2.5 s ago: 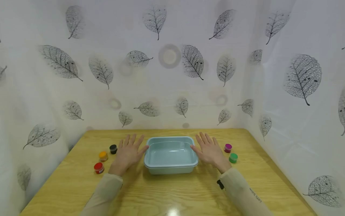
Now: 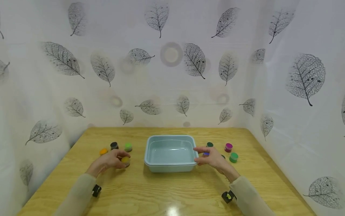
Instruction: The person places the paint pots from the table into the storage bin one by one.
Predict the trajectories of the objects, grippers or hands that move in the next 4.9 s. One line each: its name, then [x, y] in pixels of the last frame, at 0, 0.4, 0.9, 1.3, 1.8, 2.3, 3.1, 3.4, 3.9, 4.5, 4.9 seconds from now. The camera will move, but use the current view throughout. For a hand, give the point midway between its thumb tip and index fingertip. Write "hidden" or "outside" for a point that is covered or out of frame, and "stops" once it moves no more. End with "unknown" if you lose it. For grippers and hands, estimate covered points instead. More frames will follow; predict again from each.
ochre yellow paint pot: [126, 161] [126, 161] [127, 157] [129, 151] [134, 143] [144, 140] [163, 143] [169, 143] [176, 144] [184, 146] [185, 147]
left hand: [127, 163] [127, 162] [129, 157] [131, 151] [136, 143] [147, 140] [166, 144] [171, 143] [177, 145] [185, 147] [187, 148]

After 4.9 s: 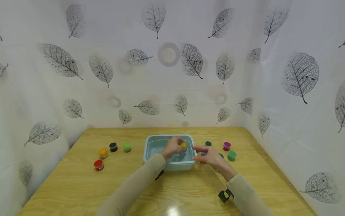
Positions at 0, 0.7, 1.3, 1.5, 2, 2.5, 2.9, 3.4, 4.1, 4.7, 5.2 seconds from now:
left hand: [185, 147] [184, 149] [183, 148] [183, 148] [182, 147] [181, 143] [172, 138] [162, 136] [150, 135] [137, 139] [131, 142]

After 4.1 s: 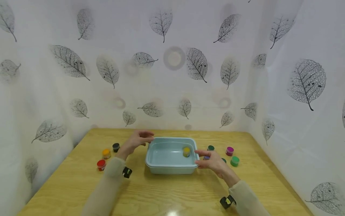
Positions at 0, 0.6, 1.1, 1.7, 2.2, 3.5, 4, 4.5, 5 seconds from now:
lime green paint pot: [130, 148] [130, 148] [130, 148] [130, 148] [132, 149] [146, 139] [154, 140] [162, 142] [171, 145]
left hand: [153, 137] [140, 140] [134, 143] [133, 148] [134, 148] [148, 138] [155, 140] [164, 142] [173, 145]

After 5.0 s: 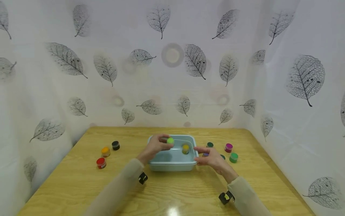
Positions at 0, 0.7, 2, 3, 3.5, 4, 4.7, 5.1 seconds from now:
lime green paint pot: [170, 143] [179, 150] [182, 155] [186, 155] stops
left hand: [172, 143] [181, 151] [182, 156] [183, 155] [184, 155] [183, 149] [170, 141] [165, 139]

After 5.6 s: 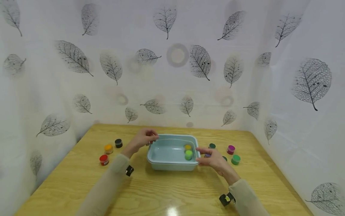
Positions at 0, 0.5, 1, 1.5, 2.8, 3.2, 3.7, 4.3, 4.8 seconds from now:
red paint pot: [104, 160] [104, 160] [104, 160] [104, 160] [104, 160] [105, 161] [107, 158] [116, 147] [123, 143]
left hand: [158, 138] [148, 137] [139, 138] [126, 139] [106, 157] [106, 160] [107, 160] [116, 148] [123, 141]

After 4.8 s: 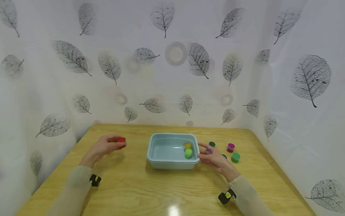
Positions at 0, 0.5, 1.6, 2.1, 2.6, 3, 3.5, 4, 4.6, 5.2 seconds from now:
red paint pot: [122, 142] [128, 139] [153, 138] [158, 138] [165, 138] [170, 138] [177, 140] [179, 144] [177, 147] [179, 148]
left hand: [123, 141] [130, 137] [154, 138] [160, 138] [167, 138] [172, 139] [178, 140] [180, 144] [179, 149] [179, 149]

